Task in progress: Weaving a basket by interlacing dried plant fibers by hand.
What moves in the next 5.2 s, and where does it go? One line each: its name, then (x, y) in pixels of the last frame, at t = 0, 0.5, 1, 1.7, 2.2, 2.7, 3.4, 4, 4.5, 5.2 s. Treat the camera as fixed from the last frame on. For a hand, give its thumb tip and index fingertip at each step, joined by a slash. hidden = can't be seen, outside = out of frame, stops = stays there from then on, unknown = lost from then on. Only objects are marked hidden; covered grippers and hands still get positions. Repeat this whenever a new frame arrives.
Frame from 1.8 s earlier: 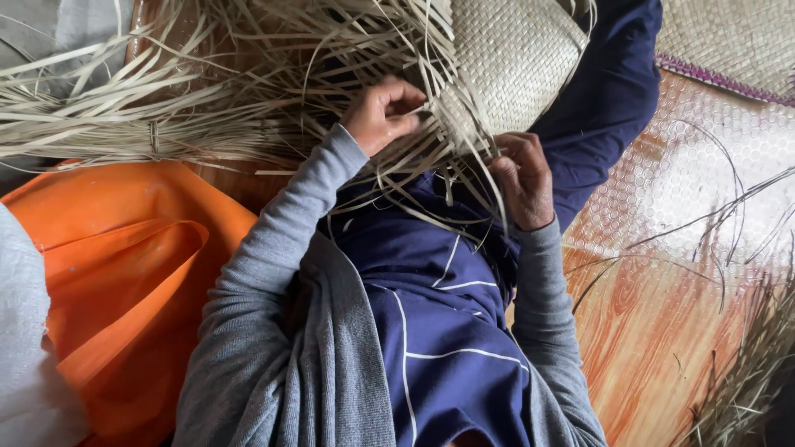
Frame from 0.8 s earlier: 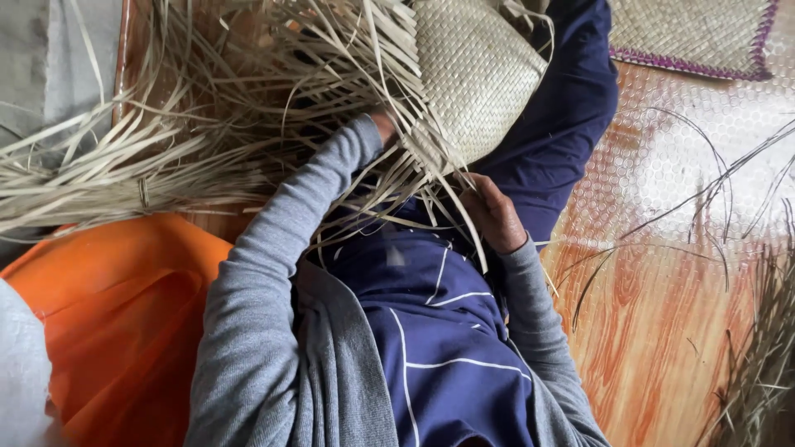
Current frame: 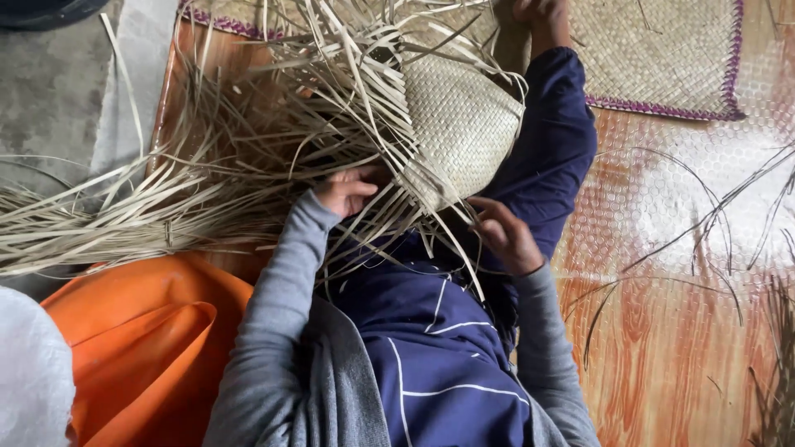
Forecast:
partly woven straw basket: (441, 130) (429, 128) (426, 134) (436, 139) (486, 139) (484, 149) (458, 150) (464, 138) (464, 132) (457, 144)
left hand: (382, 190)/(392, 167) (401, 159)/(395, 184) (412, 144)/(392, 150) (437, 238)/(411, 212) (445, 219)/(441, 211) (477, 213)/(460, 217) (455, 199)/(423, 212) (437, 182)/(424, 200) (429, 182)/(420, 182) (416, 168)/(417, 176)
right hand: (480, 222)/(468, 200) (450, 238)/(454, 182) (488, 200)/(500, 175) (457, 239)/(479, 204) (465, 234)/(485, 211) (488, 208)/(534, 190) (478, 211)/(506, 185) (435, 204)/(435, 198) (441, 179)/(440, 172) (470, 258)/(483, 268)

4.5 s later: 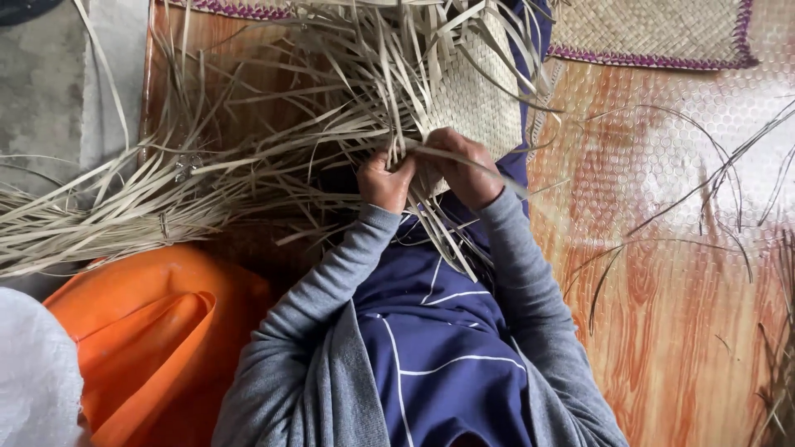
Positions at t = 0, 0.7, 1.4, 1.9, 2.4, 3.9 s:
partly woven straw basket: (453, 99) (445, 112) (448, 105) (456, 111) (452, 117) (465, 107)
left hand: (420, 154)/(410, 155) (402, 140)/(405, 148) (385, 151)/(381, 153) (391, 156)/(389, 162) (396, 170)/(392, 175) (402, 155)/(405, 160)
right hand: (428, 151)/(427, 143) (450, 236)/(465, 246) (434, 149)/(408, 134) (440, 170)/(453, 126) (491, 138)/(495, 144) (411, 168)/(416, 170)

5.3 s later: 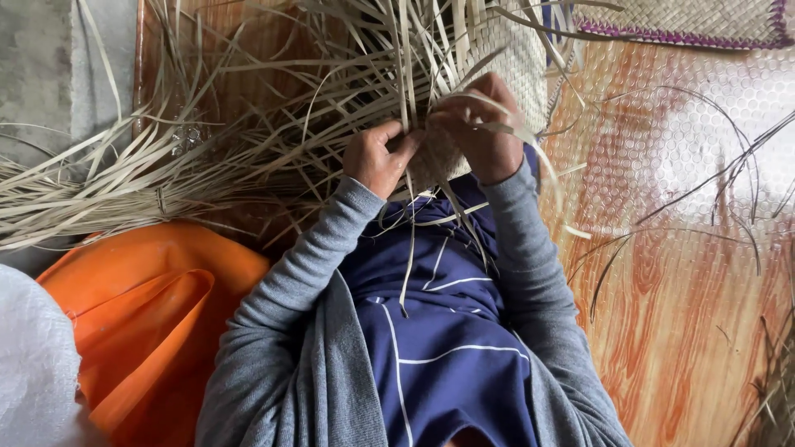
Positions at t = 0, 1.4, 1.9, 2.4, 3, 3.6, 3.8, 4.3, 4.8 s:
left hand: (421, 137)/(417, 139) (430, 123)/(421, 139) (429, 133)/(412, 154) (439, 136)/(412, 150) (440, 130)/(432, 145) (444, 135)/(414, 166) (426, 140)/(419, 151) (426, 141)/(426, 126) (428, 108)/(419, 136)
right hand: (434, 114)/(443, 106) (441, 150)/(439, 149) (452, 129)/(449, 132) (434, 110)/(440, 112) (503, 197)/(514, 192) (461, 172)/(466, 171) (438, 144)/(443, 117) (486, 186)/(481, 177) (412, 202)/(429, 117)

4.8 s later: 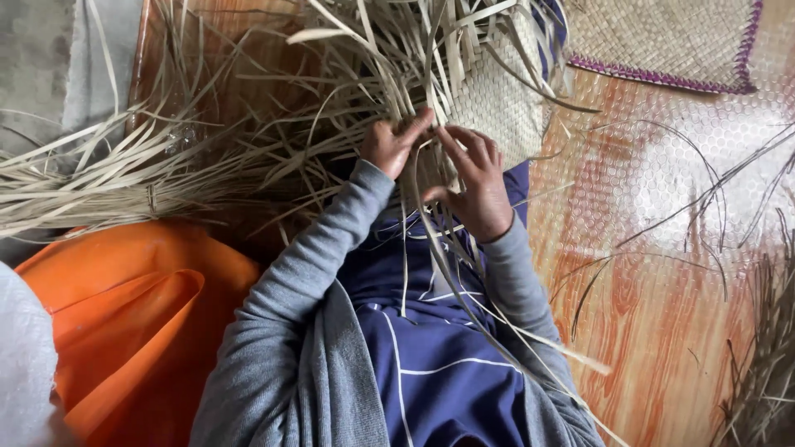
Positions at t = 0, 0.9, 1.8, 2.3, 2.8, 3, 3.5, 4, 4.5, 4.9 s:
partly woven straw basket: (472, 89) (467, 100) (482, 102) (487, 97) (483, 97) (485, 97) (486, 96) (487, 94) (484, 102) (482, 100)
left hand: (432, 117)/(420, 144) (353, 140)/(358, 136) (415, 158)/(410, 165) (414, 153)/(410, 157) (404, 158)/(414, 157) (413, 160)/(421, 159) (416, 160)/(421, 148) (415, 160)/(421, 153) (426, 143)/(416, 154) (433, 149)/(418, 154)
right hand: (415, 205)/(437, 124) (405, 190)/(413, 137) (440, 168)/(431, 138) (426, 161)/(433, 147) (419, 177)/(413, 173) (434, 154)/(426, 152) (425, 142)/(432, 141) (424, 104)/(430, 108) (438, 160)/(443, 157) (450, 90)/(462, 82)

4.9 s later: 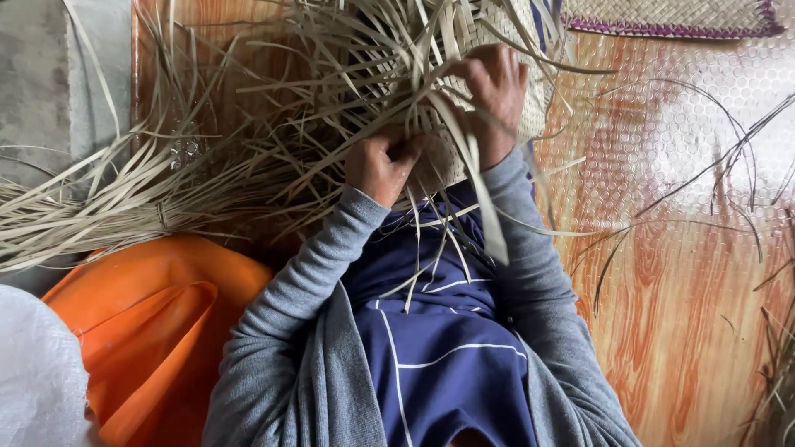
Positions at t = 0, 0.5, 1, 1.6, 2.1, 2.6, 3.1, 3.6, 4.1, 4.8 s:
left hand: (425, 140)/(412, 146) (431, 129)/(417, 150) (428, 134)/(414, 144) (433, 126)/(427, 135) (438, 131)/(436, 106) (454, 150)/(443, 147) (442, 143)/(429, 129) (433, 127)/(415, 153) (430, 131)/(430, 132) (422, 129)/(429, 119)
right hand: (440, 78)/(450, 68) (450, 144)/(450, 144) (411, 93)/(435, 77) (452, 152)/(445, 150) (441, 94)/(456, 92) (427, 82)/(451, 82) (429, 25)/(458, 27) (444, 111)/(449, 105) (482, 102)/(491, 103) (463, 116)/(465, 110)

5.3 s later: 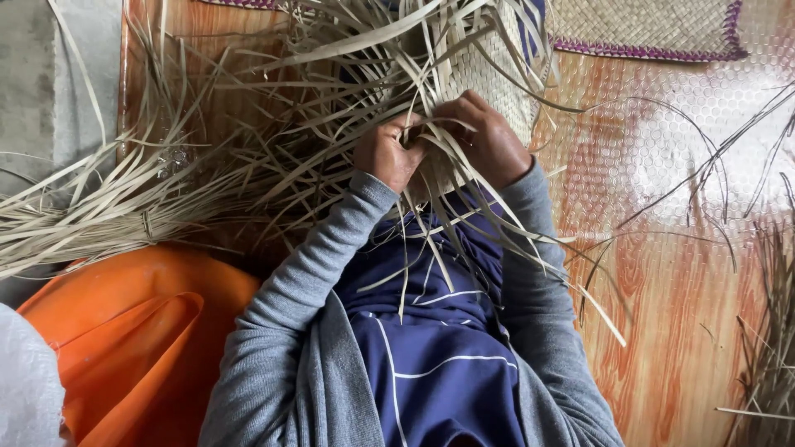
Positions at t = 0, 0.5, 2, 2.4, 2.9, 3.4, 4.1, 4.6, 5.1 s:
left hand: (425, 139)/(423, 129) (426, 120)/(416, 129) (333, 170)/(345, 164) (255, 191)/(256, 159) (401, 146)/(389, 149) (395, 153)/(388, 159) (389, 160)/(391, 155) (394, 153)/(402, 150) (396, 161)/(384, 152)
right hand: (446, 122)/(439, 114) (589, 211)/(554, 161) (391, 197)/(395, 136) (385, 205)/(382, 145) (405, 187)/(391, 181) (452, 167)/(456, 136) (418, 159)/(418, 134) (409, 173)/(400, 160) (412, 100)/(415, 105)

